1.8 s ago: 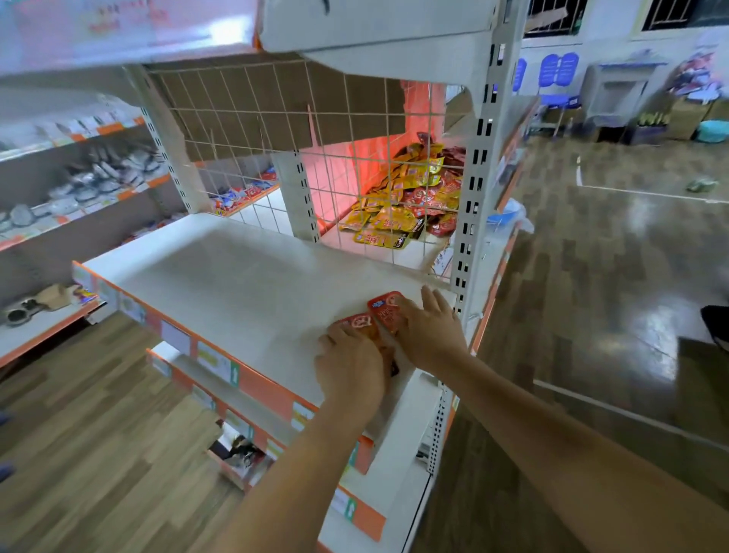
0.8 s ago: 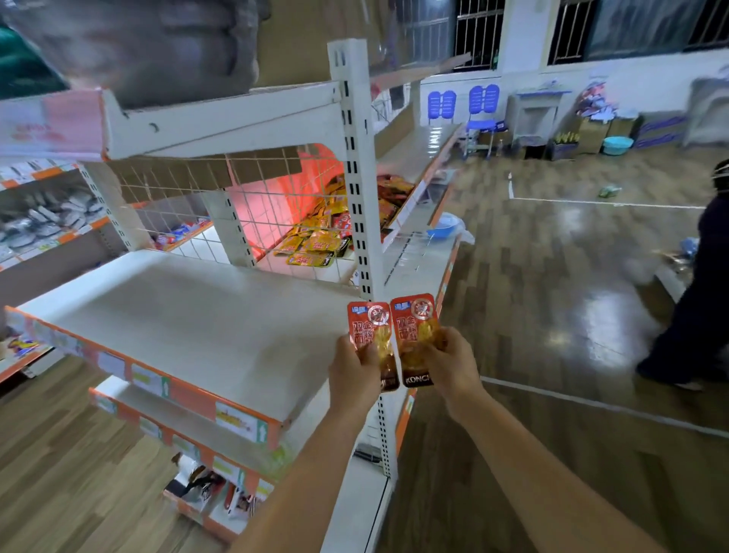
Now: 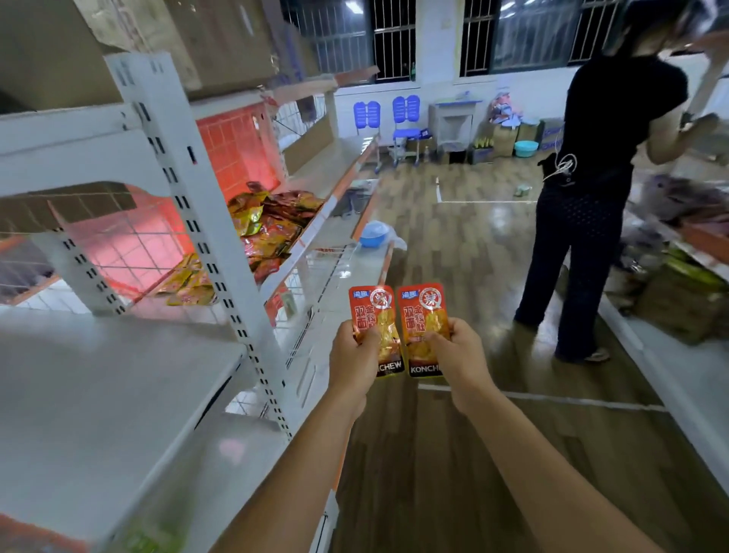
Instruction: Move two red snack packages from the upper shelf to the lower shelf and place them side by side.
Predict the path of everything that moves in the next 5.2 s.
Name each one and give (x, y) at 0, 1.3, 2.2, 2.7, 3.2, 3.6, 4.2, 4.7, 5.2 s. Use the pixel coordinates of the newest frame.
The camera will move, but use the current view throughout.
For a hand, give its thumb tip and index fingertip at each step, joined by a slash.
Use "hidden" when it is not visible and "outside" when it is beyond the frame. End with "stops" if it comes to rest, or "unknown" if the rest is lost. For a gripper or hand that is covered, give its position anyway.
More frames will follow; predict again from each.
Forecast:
red Konchew snack packet: (377, 328) (441, 185) (451, 149) (445, 139) (424, 129) (395, 125) (360, 131) (346, 136) (340, 137)
red Konchew snack packet: (424, 328) (462, 183) (466, 149) (457, 139) (434, 128) (403, 122) (369, 126) (358, 130) (351, 129)
left hand: (373, 320)/(370, 318) (438, 181)/(438, 182) (449, 148)/(452, 147) (444, 137)/(446, 137) (426, 129)/(424, 129) (398, 126)/(394, 126) (365, 135)/(355, 130) (351, 138)/(342, 136) (347, 139)/(343, 139)
right hand: (429, 325)/(430, 321) (463, 180)/(465, 180) (466, 150)/(466, 148) (459, 141)/(458, 139) (436, 129)/(435, 127) (404, 124)/(403, 123) (369, 130)/(367, 127) (358, 134)/(356, 132) (351, 133)/(348, 133)

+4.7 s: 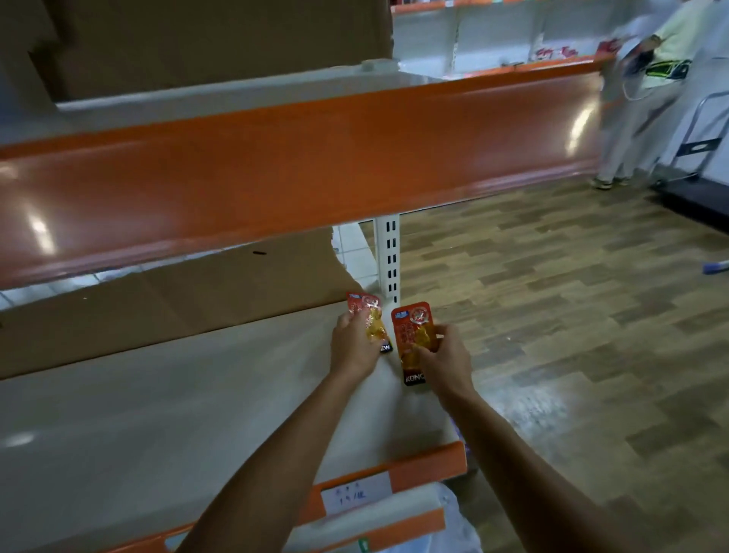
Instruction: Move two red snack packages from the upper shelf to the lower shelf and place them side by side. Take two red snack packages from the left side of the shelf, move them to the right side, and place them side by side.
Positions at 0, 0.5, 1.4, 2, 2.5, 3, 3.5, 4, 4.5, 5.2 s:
red Konchew snack packet: (370, 322) (362, 307) (355, 313) hidden hidden hidden hidden hidden hidden hidden
red Konchew snack packet: (415, 341) (389, 320) (374, 319) stops
left hand: (383, 340)/(368, 309) (376, 328)/(378, 314) (351, 318)/(351, 299) (192, 372)/(182, 360) outside outside outside outside outside outside
right hand: (413, 350)/(426, 332) (395, 322)/(404, 308) (383, 318)/(388, 301) (222, 383)/(213, 351) outside outside outside outside outside outside

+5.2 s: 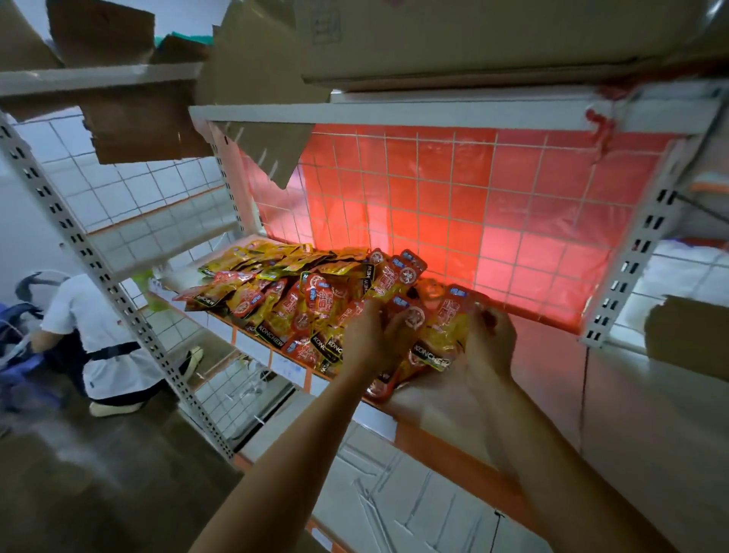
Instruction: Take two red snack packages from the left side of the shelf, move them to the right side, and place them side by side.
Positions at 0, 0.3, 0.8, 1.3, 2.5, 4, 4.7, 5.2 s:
red Konchew snack packet: (401, 323) (489, 346) outside outside hidden hidden hidden hidden
red Konchew snack packet: (447, 327) (532, 365) outside outside hidden hidden hidden hidden
left hand: (407, 311)/(388, 307) (484, 333)/(486, 325) outside outside unknown
right hand: (471, 307)/(472, 308) (542, 345)/(540, 344) outside unknown

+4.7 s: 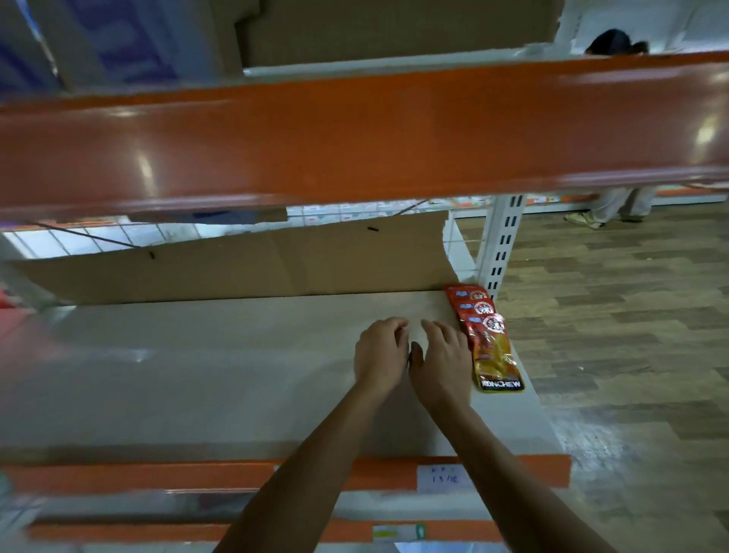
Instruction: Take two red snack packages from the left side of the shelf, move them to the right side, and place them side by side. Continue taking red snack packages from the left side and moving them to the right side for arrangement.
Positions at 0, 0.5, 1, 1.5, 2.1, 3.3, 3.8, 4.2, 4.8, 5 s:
red Konchew snack packet: hidden hidden hidden hidden outside outside outside (137, 404) (332, 382) (376, 361)
red Konchew snack packet: hidden hidden hidden hidden outside outside (27, 388) (175, 433) (373, 415) (413, 389)
left hand: (403, 325)/(403, 316) (168, 381)/(167, 358) outside outside outside outside (15, 357)/(35, 362) (144, 381)/(166, 376) (337, 362)/(342, 360) (380, 341)/(377, 338)
right hand: (416, 341)/(426, 316) (180, 395)/(194, 363) outside outside outside outside (14, 383)/(54, 351) (170, 426)/(206, 385) (377, 414)/(404, 380) (416, 382)/(438, 367)

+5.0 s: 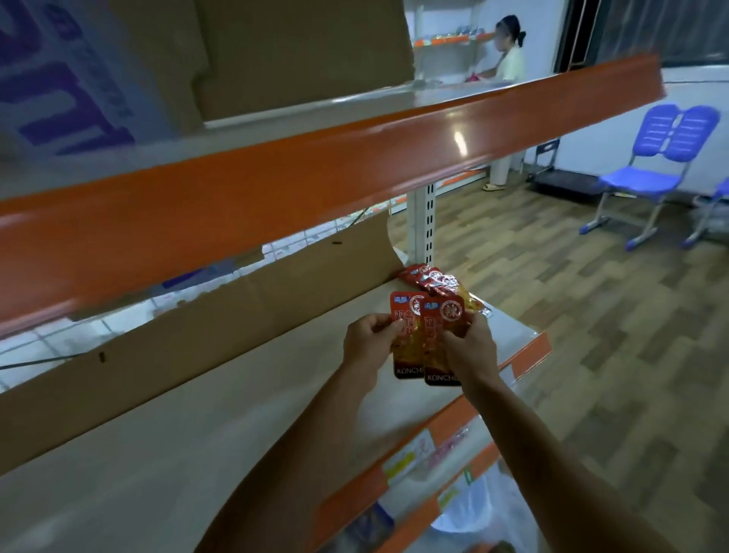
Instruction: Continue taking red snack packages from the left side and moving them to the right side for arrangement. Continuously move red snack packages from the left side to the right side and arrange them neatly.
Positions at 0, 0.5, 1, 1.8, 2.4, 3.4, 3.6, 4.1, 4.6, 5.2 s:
red Konchew snack packet: (408, 334) (448, 309) (462, 308) (456, 301) (456, 294) stops
red Konchew snack packet: (443, 340) (475, 307) (490, 312) (487, 315) (491, 322) hidden hidden hidden hidden hidden
left hand: (402, 319)/(396, 318) (438, 300)/(439, 301) (458, 303)/(450, 302) (451, 305)/(447, 305) (461, 307)/(445, 307) (220, 487)/(193, 474) outside outside outside outside
right hand: (445, 332)/(452, 315) (478, 289)/(477, 285) (486, 294)/(486, 289) (481, 294)/(477, 293) (480, 304)/(478, 305) (242, 497)/(231, 462) outside outside outside outside

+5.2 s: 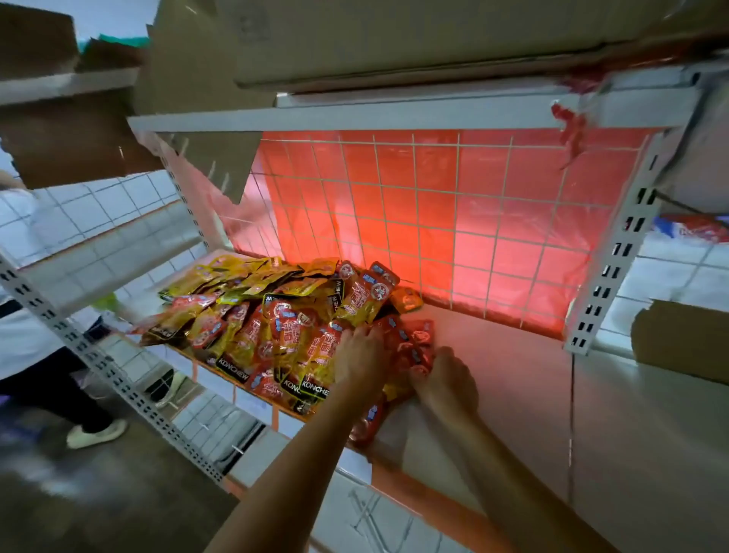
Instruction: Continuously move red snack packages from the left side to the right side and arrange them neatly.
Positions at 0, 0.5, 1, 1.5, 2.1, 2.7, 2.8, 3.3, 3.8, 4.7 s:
red Konchew snack packet: (387, 334) (446, 333) (646, 412) outside hidden hidden hidden hidden hidden hidden
red Konchew snack packet: (410, 365) (464, 359) (702, 459) outside hidden hidden hidden hidden hidden hidden
left hand: (389, 338)/(382, 327) (445, 328)/(439, 318) (664, 395)/(652, 383) outside unknown
right hand: (406, 363)/(434, 359) (467, 346)/(477, 331) outside outside unknown

